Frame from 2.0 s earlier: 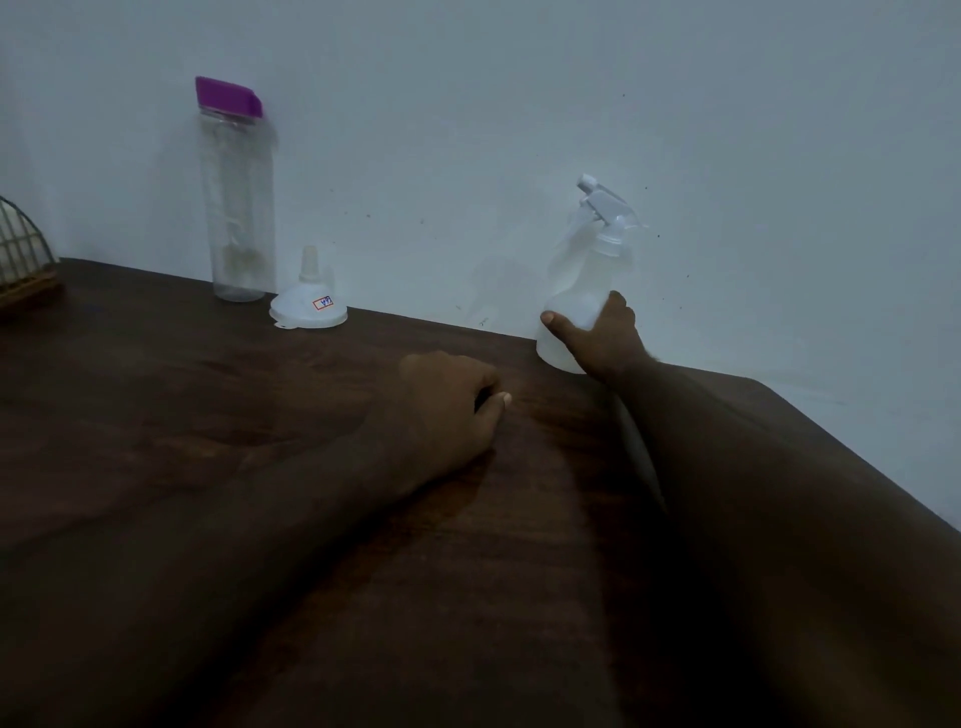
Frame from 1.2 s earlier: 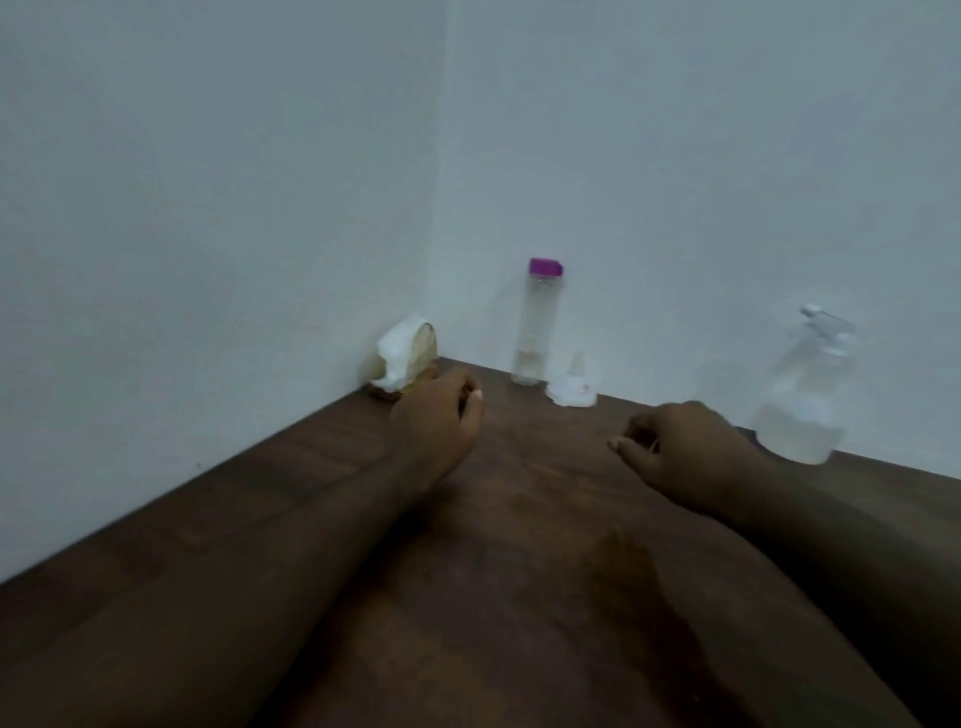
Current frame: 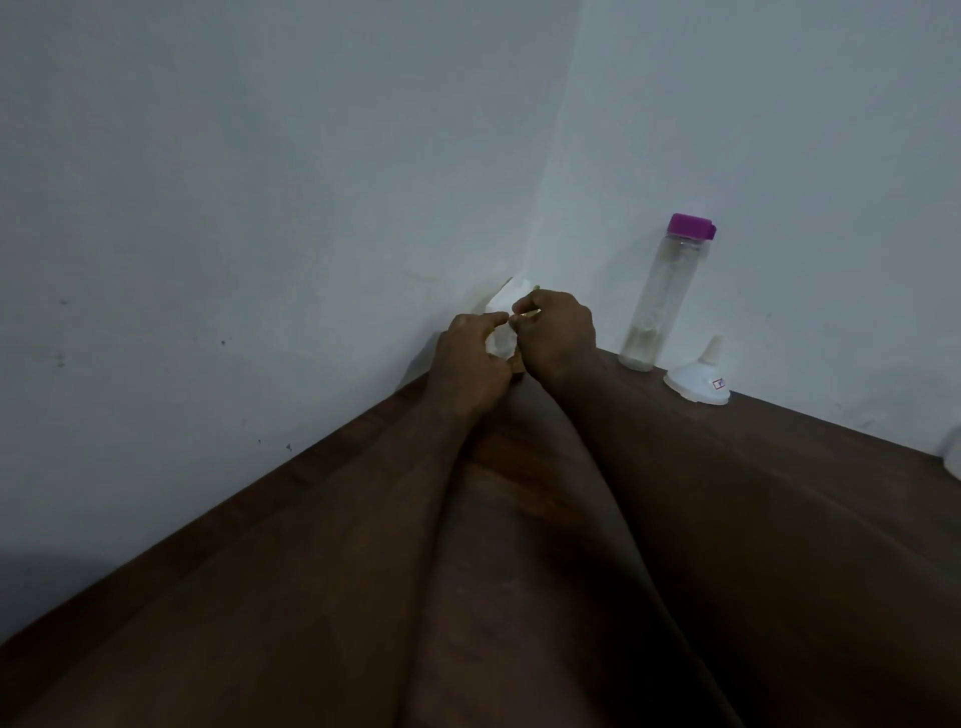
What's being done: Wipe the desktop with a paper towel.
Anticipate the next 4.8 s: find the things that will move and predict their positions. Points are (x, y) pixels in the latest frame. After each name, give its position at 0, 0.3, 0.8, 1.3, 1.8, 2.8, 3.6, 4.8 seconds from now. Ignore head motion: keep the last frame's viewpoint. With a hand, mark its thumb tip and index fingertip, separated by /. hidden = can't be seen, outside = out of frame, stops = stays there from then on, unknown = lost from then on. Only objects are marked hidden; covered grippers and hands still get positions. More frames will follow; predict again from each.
white paper towel: hidden (526, 313) (548, 328) (538, 333) (528, 318) outside outside outside
left hand: (504, 349)/(506, 315) (502, 358)/(488, 317) (500, 367)/(483, 313) (510, 372)/(493, 328) (510, 368)/(494, 332) outside outside/(903, 637) outside/(942, 667)
right hand: (517, 315)/(515, 310) (536, 315)/(526, 300) (598, 280)/(596, 296) (540, 319)/(563, 334) (533, 272)/(534, 274) outside outside unknown

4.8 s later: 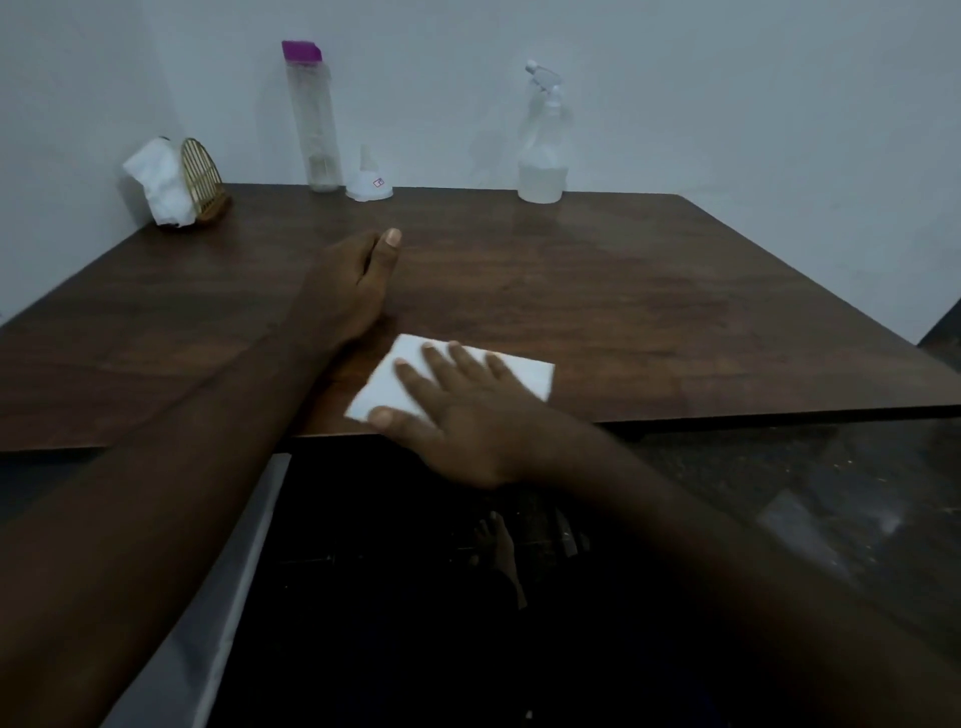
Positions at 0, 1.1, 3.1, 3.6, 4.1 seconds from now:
white paper towel: (447, 383) (521, 290) hidden (465, 251) (442, 214)
left hand: (392, 227)/(388, 264) (317, 191)/(356, 233) (333, 158)/(358, 199) (362, 164)/(391, 193) (370, 166)/(396, 189)
right hand: (379, 415)/(397, 356) (485, 299)/(491, 276) unknown

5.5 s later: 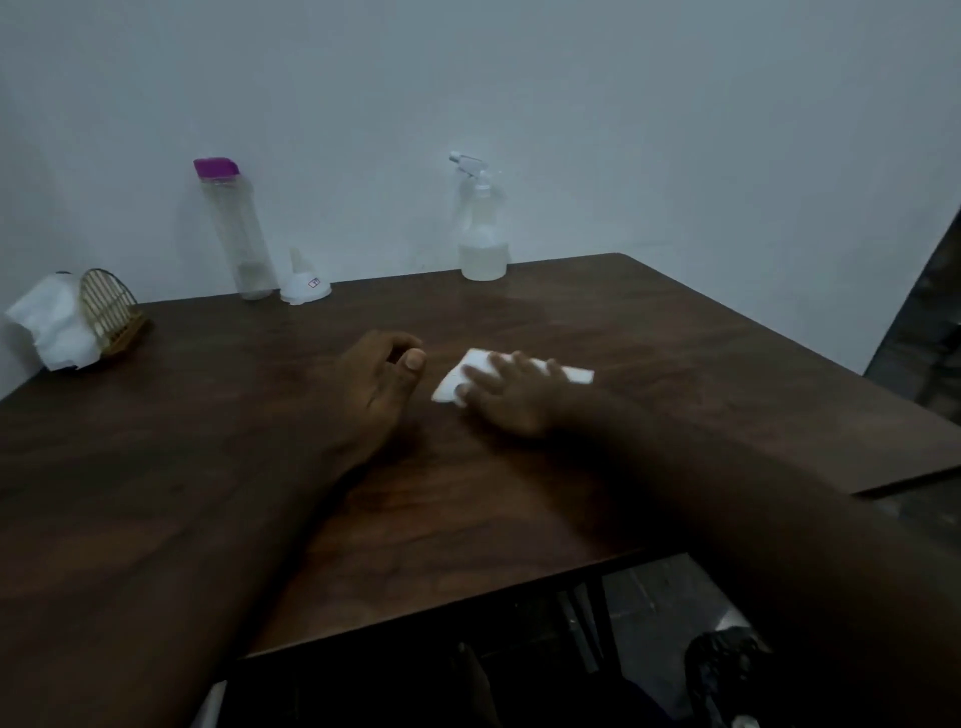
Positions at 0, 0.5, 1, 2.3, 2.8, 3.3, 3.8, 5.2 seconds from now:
white paper towel: (503, 375) (569, 360) (633, 345) (355, 339) (353, 476) (425, 383) (471, 324) (395, 580)
left hand: (415, 345)/(424, 343) (417, 341)/(438, 345) (375, 324)/(405, 335) (265, 296)/(299, 334) (261, 310)/(289, 345) unknown

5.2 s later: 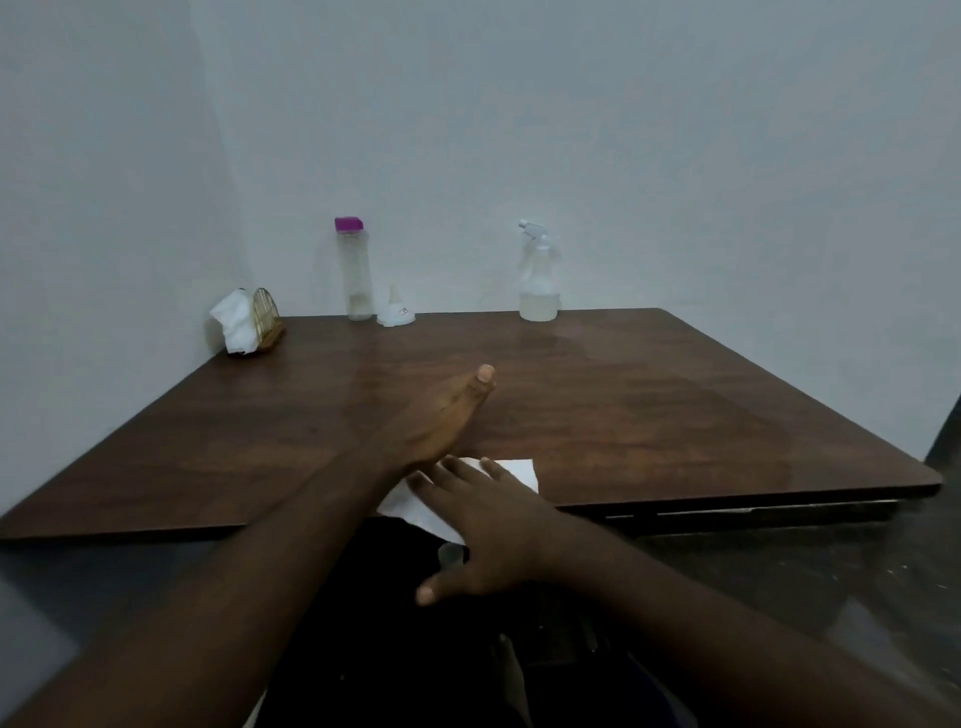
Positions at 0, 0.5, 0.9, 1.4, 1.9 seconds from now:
white paper towel: (455, 494) (533, 454) (649, 490) (868, 602) outside
left hand: (483, 366)/(499, 393) (473, 359)/(546, 415) (607, 453)/(619, 454) (819, 602)/(826, 614) (835, 726)/(816, 686)
right hand: (416, 577)/(412, 464) (541, 409)/(528, 431) (660, 436)/(640, 448) (883, 562)/(856, 550) outside

